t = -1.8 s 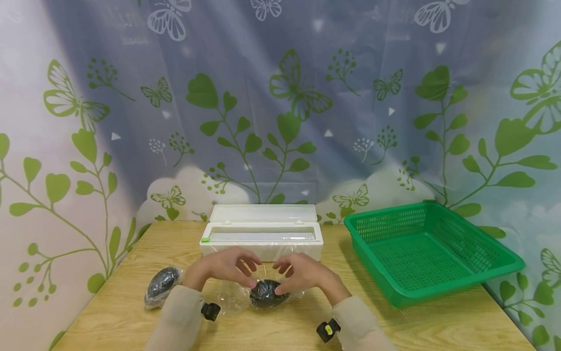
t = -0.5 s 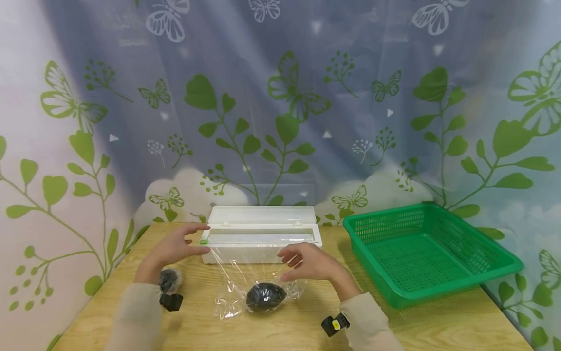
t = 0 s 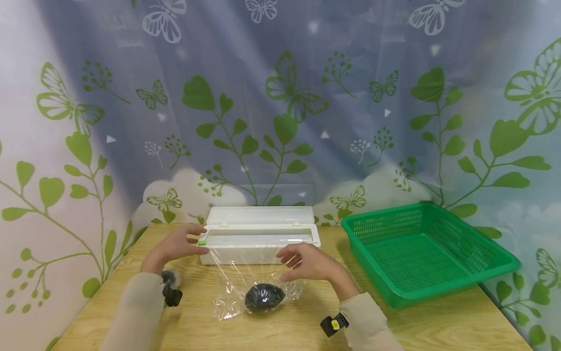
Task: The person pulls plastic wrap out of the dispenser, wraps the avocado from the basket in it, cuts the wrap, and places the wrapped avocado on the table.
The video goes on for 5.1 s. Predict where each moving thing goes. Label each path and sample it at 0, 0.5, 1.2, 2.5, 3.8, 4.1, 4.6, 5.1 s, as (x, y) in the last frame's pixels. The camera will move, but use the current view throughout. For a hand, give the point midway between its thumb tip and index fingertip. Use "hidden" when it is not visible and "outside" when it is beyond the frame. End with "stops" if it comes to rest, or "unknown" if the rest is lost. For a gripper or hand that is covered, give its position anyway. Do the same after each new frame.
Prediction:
right hand: (280, 262) (281, 262) (281, 261) (281, 261) (275, 264) (261, 256) (233, 241) (224, 241)

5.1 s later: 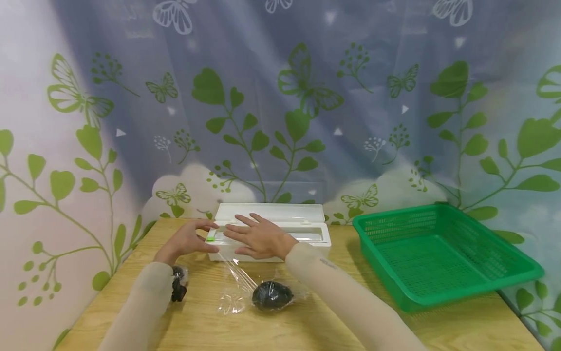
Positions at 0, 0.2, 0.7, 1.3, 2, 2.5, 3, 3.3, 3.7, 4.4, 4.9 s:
right hand: (232, 238) (229, 240) (221, 242) (225, 240) (226, 242) (227, 241) (235, 239) (240, 240) (241, 240) (245, 240) (251, 241)

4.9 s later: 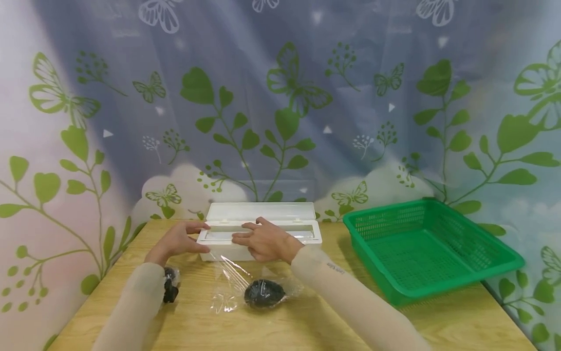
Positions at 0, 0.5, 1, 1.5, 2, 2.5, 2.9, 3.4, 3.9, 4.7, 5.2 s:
right hand: (243, 240) (242, 241) (246, 239) (254, 238) (260, 238) (263, 238) (269, 238) (286, 238) (297, 236) (308, 242) (311, 241)

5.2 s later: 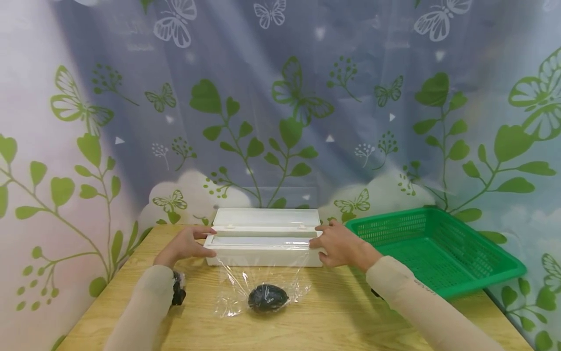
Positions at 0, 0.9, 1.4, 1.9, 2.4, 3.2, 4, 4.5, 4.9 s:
clear plastic wrap sheet: (246, 283) (246, 283) (246, 283) (246, 283) (246, 283) (246, 283) (245, 304) (250, 306) (256, 311)
left hand: (221, 240) (221, 240) (221, 240) (221, 237) (245, 260) (266, 280) (264, 280) (269, 288) (272, 292)
right hand: (314, 246) (318, 247) (317, 246) (306, 243) (299, 253) (285, 277) (273, 288) (274, 287) (280, 289)

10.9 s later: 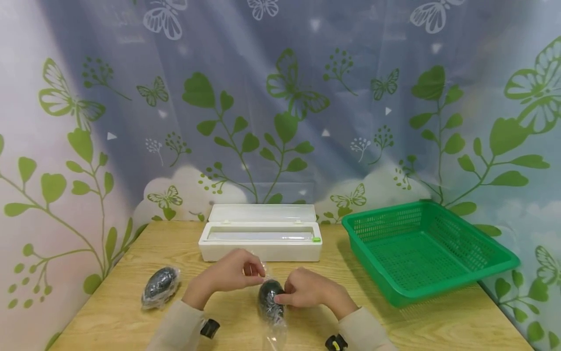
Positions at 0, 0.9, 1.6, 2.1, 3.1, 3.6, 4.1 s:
dark avocado: (271, 297) (274, 300) (274, 300) (275, 269) (274, 276) (279, 285) (280, 301)
clear plastic wrap sheet: (274, 317) (271, 320) (272, 320) (272, 293) (273, 282) (279, 287) (280, 306)
left hand: (266, 275) (274, 282) (271, 286) (275, 259) (275, 274) (277, 282) (281, 284)
right hand: (284, 296) (279, 280) (276, 288) (279, 262) (277, 264) (283, 269) (286, 284)

